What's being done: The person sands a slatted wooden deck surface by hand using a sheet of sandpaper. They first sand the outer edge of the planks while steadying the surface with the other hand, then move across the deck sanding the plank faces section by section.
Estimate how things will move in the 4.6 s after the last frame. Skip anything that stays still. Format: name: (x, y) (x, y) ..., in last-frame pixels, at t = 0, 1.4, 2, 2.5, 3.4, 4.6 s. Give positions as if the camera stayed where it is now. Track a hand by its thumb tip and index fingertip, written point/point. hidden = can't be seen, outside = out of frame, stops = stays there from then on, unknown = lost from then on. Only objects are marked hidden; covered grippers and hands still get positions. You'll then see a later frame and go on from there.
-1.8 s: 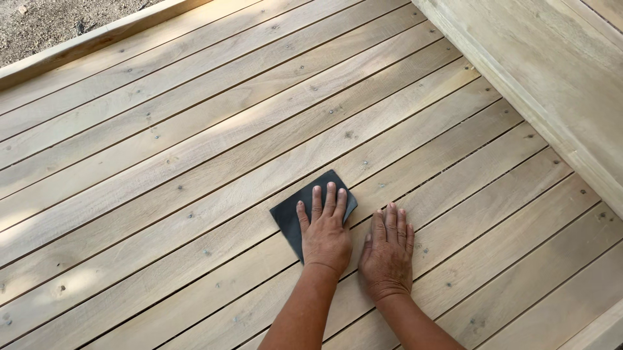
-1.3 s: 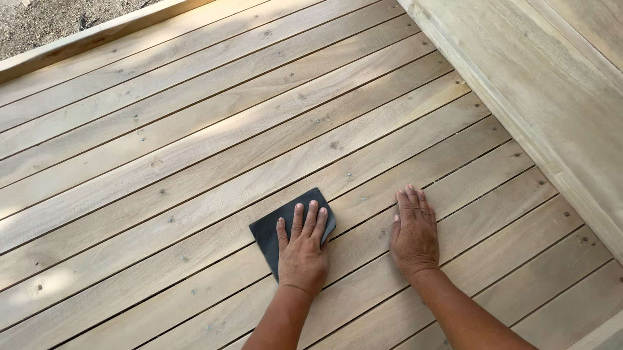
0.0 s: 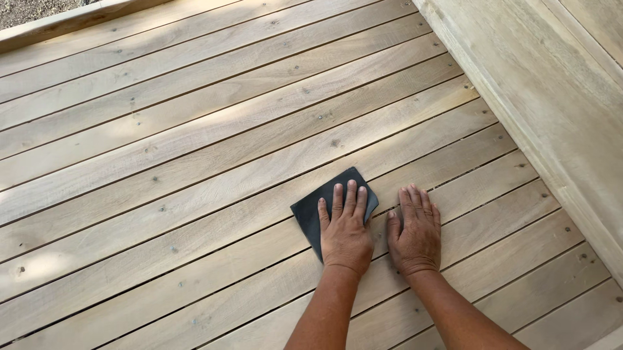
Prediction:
dark sandpaper sheet: (334, 211) (109, 319) (35, 338) outside (28, 301) outside
left hand: (361, 224)/(360, 192) (145, 324)/(145, 290) outside/(71, 318) outside/(30, 325) (52, 311)/(61, 277) (33, 285)/(25, 268)
right hand: (392, 211)/(405, 188) (205, 266)/(228, 234) (124, 275)/(153, 241) stops

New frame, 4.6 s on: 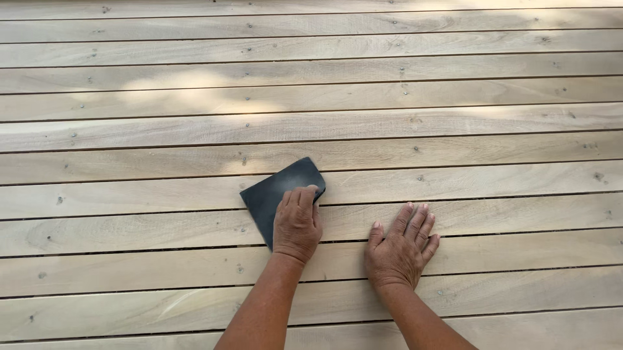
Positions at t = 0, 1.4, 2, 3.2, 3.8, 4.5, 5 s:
dark sandpaper sheet: (283, 201) (285, 189) (284, 188) (289, 186) (289, 186) (231, 189) (45, 198)
left hand: (315, 205)/(316, 188) (303, 216)/(307, 215) (299, 217)/(304, 216) (308, 208)/(311, 210) (306, 204)/(312, 207) (245, 212)/(253, 212) (70, 220)/(77, 217)
right hand: (379, 224)/(416, 204) (327, 220)/(357, 200) (328, 218)/(358, 200) (328, 219)/(358, 201) (328, 220)/(358, 201) (269, 227)/(291, 202) (251, 226)/(274, 202)

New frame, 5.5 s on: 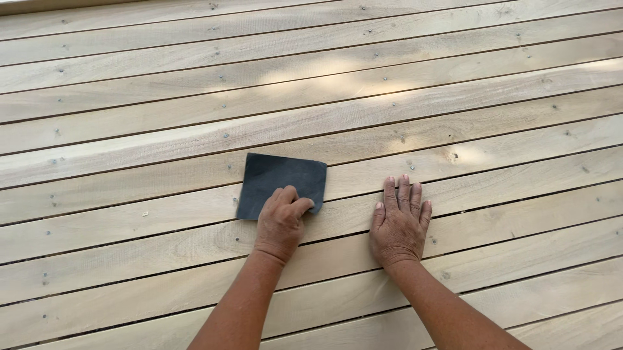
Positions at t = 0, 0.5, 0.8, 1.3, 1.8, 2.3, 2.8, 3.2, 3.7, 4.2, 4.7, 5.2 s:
dark sandpaper sheet: (281, 188) (246, 194) (350, 176) (162, 212) (207, 242) (249, 232) (217, 237) (73, 267) (71, 265) (61, 268) (75, 265) (251, 230)
left hand: (299, 207)/(308, 207) (266, 213)/(275, 212) (374, 194)/(379, 194) (180, 230)/(189, 226) (229, 260)/(239, 253) (268, 261)/(277, 253) (235, 267)/(244, 261) (95, 294)/(109, 284) (95, 293)/(104, 290) (83, 295)/(91, 294) (99, 291)/(105, 293) (284, 255)/(282, 258)
right hand: (379, 204)/(392, 176) (380, 204)/(391, 176) (366, 206)/(397, 176) (382, 203)/(398, 177) (381, 203)/(397, 177) (381, 203)/(397, 177) (381, 204)/(396, 178) (373, 205)/(390, 178) (229, 250)/(229, 216) (176, 259)/(171, 225) (174, 259)/(170, 227) (295, 237)/(291, 209)

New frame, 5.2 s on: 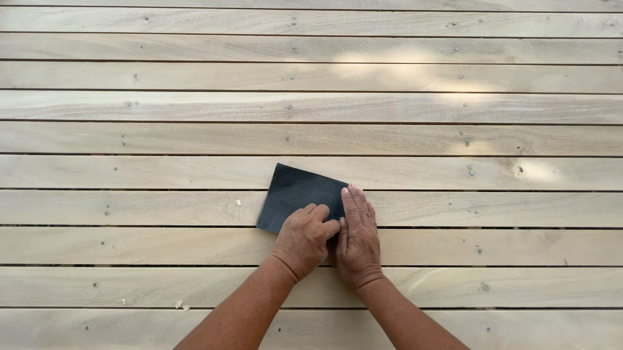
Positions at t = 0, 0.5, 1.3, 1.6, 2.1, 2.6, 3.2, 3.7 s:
dark sandpaper sheet: (304, 203) (453, 205) (612, 208) (551, 208) (570, 207) (501, 206) outside outside
left hand: (331, 233)/(329, 236) (480, 235)/(483, 234) outside (566, 236)/(576, 239) (592, 234)/(599, 239) (510, 235)/(525, 231) outside outside
right hand: (346, 219)/(346, 190) (496, 224)/(485, 201) outside outside outside outside outside outside

